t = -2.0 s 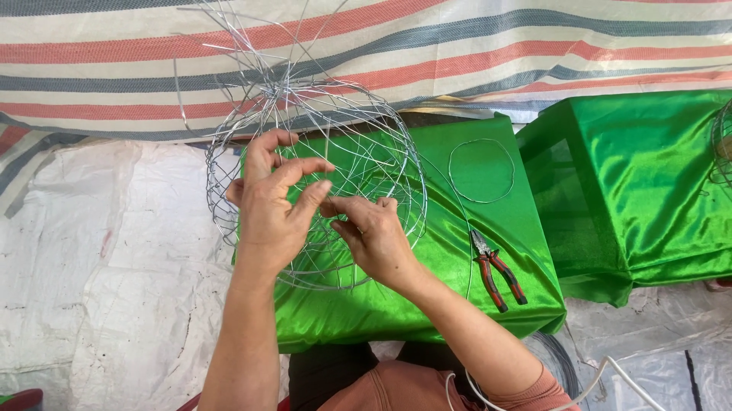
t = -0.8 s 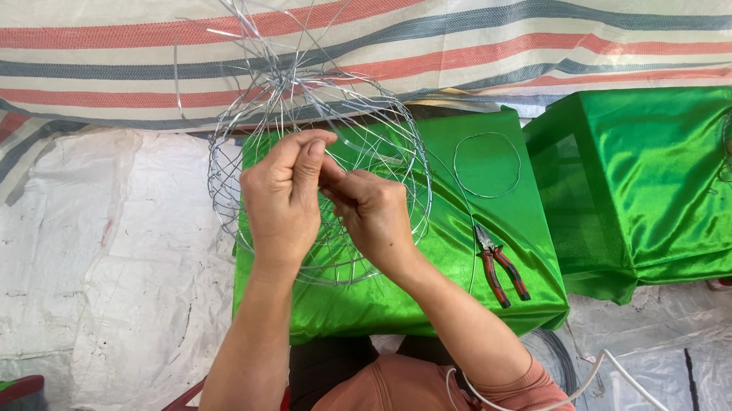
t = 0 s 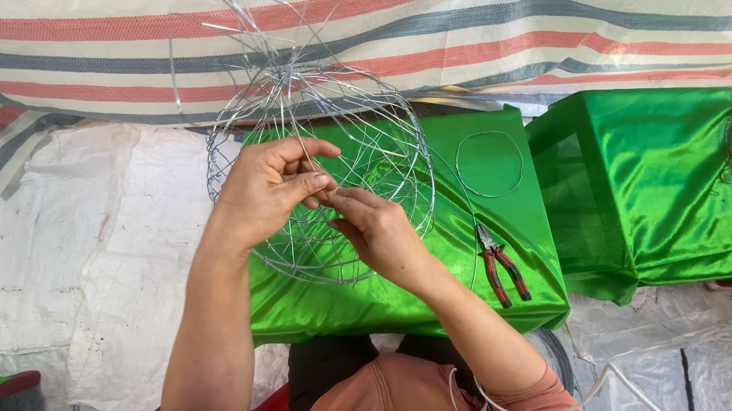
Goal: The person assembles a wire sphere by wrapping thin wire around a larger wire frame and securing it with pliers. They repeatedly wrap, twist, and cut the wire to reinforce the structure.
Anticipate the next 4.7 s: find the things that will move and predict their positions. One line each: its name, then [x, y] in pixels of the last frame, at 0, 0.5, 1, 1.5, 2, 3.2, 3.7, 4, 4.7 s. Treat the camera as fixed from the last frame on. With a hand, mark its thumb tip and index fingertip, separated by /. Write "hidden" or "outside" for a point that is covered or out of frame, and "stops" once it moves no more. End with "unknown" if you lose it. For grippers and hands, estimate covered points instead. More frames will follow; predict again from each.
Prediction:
silver wire sphere frame: [321, 169] [320, 165] [321, 167] [323, 163] [323, 153] [323, 153] [323, 153] [325, 151] [325, 143]
left hand: [327, 179]/[336, 151] [333, 160]/[342, 156] [312, 211]/[310, 188] [348, 248]/[344, 232] [311, 248]/[316, 232] [337, 302]/[328, 290] [326, 295]/[318, 276] [354, 283]/[340, 258] [362, 277]/[354, 267]
right hand: [327, 216]/[317, 197] [337, 208]/[334, 200] [339, 205]/[327, 181] [341, 202]/[325, 186] [380, 193]/[373, 171] [391, 277]/[387, 268] [390, 277]/[382, 272] stops

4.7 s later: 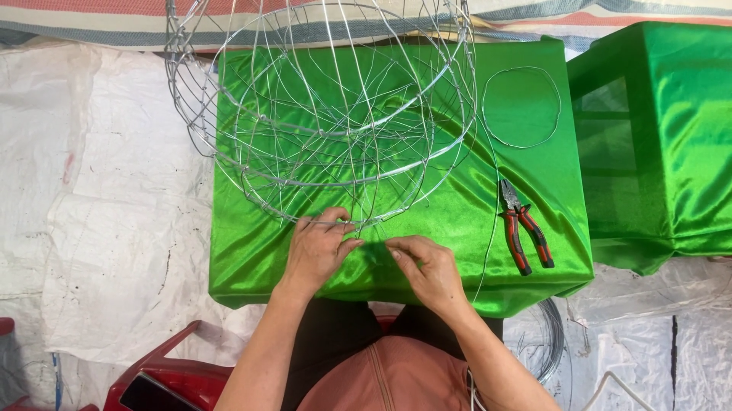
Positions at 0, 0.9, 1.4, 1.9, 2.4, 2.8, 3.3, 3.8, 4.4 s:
silver wire sphere frame: [325, 85] [325, 77] [325, 81] [320, 86] [310, 84] [304, 90] [313, 82] [308, 77] [313, 76]
red and black pliers: [519, 221] [519, 221] [519, 221] [516, 219] [530, 218] [438, 301] [448, 234] [442, 221] [433, 228]
left hand: [362, 243]/[352, 230] [366, 239]/[354, 227] [364, 240]/[352, 224] [356, 238]/[333, 218] [370, 237]/[354, 232] [369, 241]/[359, 239] [372, 219]/[362, 224] [373, 214]/[363, 218] [370, 214]/[364, 215]
right hand: [393, 250]/[385, 242] [413, 225]/[407, 216] [464, 217]/[468, 216] [496, 243]/[511, 237] [524, 236]/[532, 239] [436, 336]/[423, 319] [456, 232]/[459, 223] [461, 226]/[451, 199] [455, 218]/[465, 226]

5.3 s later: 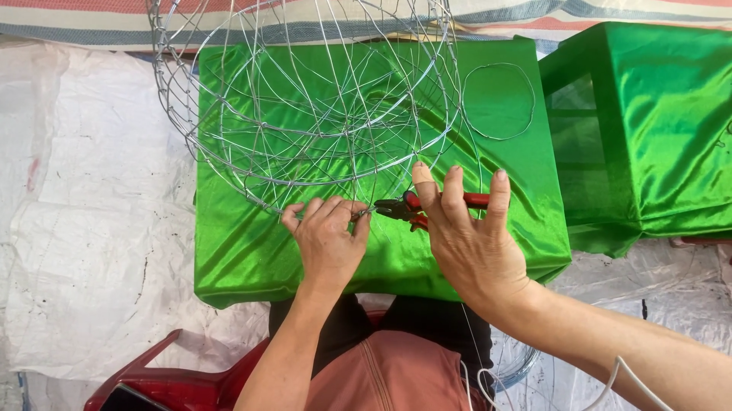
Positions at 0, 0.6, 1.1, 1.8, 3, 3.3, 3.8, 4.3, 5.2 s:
silver wire sphere frame: [307, 78] [309, 83] [298, 78] [305, 64] [311, 68] [309, 72] [309, 70] [305, 77] [312, 60]
red and black pliers: [430, 210] [428, 223] [400, 254] [388, 248] [492, 217] [487, 212] [491, 220] stops
left hand: [364, 213]/[361, 218] [371, 225]/[365, 220] [362, 219]/[359, 221] [361, 210]/[357, 218] [366, 211]/[358, 211] [361, 218]/[356, 202] [367, 210]/[354, 200] [359, 213]/[346, 219] [359, 191]/[358, 188]
right hand: [447, 213]/[430, 175] [451, 225]/[447, 211] [392, 289]/[374, 261] [371, 285]/[356, 255] [479, 241]/[492, 231] [476, 236]/[490, 220] [395, 220]/[398, 203] [338, 163]/[368, 162] [381, 221]/[379, 210]

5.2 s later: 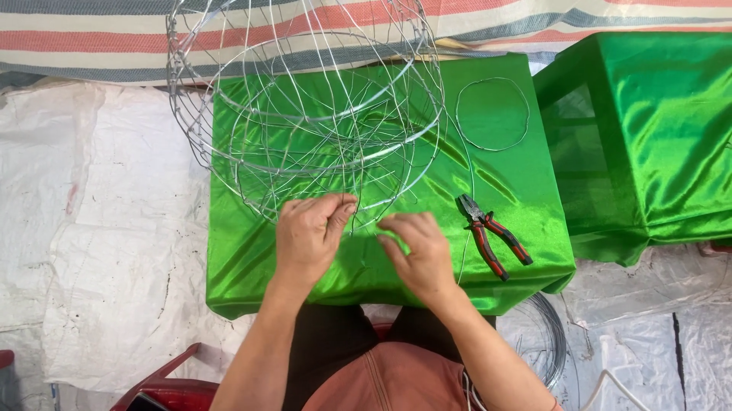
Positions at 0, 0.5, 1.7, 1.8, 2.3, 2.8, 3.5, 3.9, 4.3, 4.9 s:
silver wire sphere frame: [307, 89] [307, 87] [309, 96] [309, 95] [309, 93] [306, 96] [302, 109] [299, 114] [304, 123] [314, 139]
left hand: [354, 207]/[354, 204] [348, 193]/[353, 188] [349, 241]/[346, 229] [351, 235]/[347, 222] [352, 217]/[347, 214] [355, 223]/[355, 217] [335, 242]/[348, 217] [352, 251]/[342, 238] [347, 258]/[347, 251] [356, 261]/[356, 256]
right hand: [379, 236]/[377, 225] [349, 234]/[363, 217] [356, 238]/[367, 226] [357, 240]/[368, 225] [355, 237]/[366, 225] [362, 239]/[369, 221] [418, 266]/[416, 259] [454, 265]/[454, 264] [405, 296]/[402, 288] [376, 292]/[377, 289]

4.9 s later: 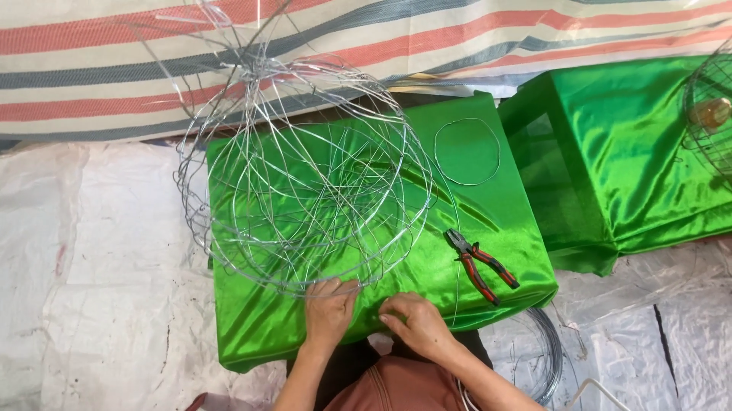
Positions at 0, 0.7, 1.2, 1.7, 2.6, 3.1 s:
silver wire sphere frame: [305, 176] [315, 171] [290, 182] [292, 169] [302, 167] [302, 170]
left hand: [359, 289]/[357, 284] [361, 287]/[364, 276] [359, 292]/[350, 269] [359, 294]/[353, 276] [380, 277]/[367, 270] [378, 281]/[365, 271]
right hand: [381, 318]/[382, 315] [490, 267]/[497, 256] [479, 260]/[482, 247] [448, 276]/[447, 262] [409, 305]/[406, 294] [413, 290]/[408, 281]

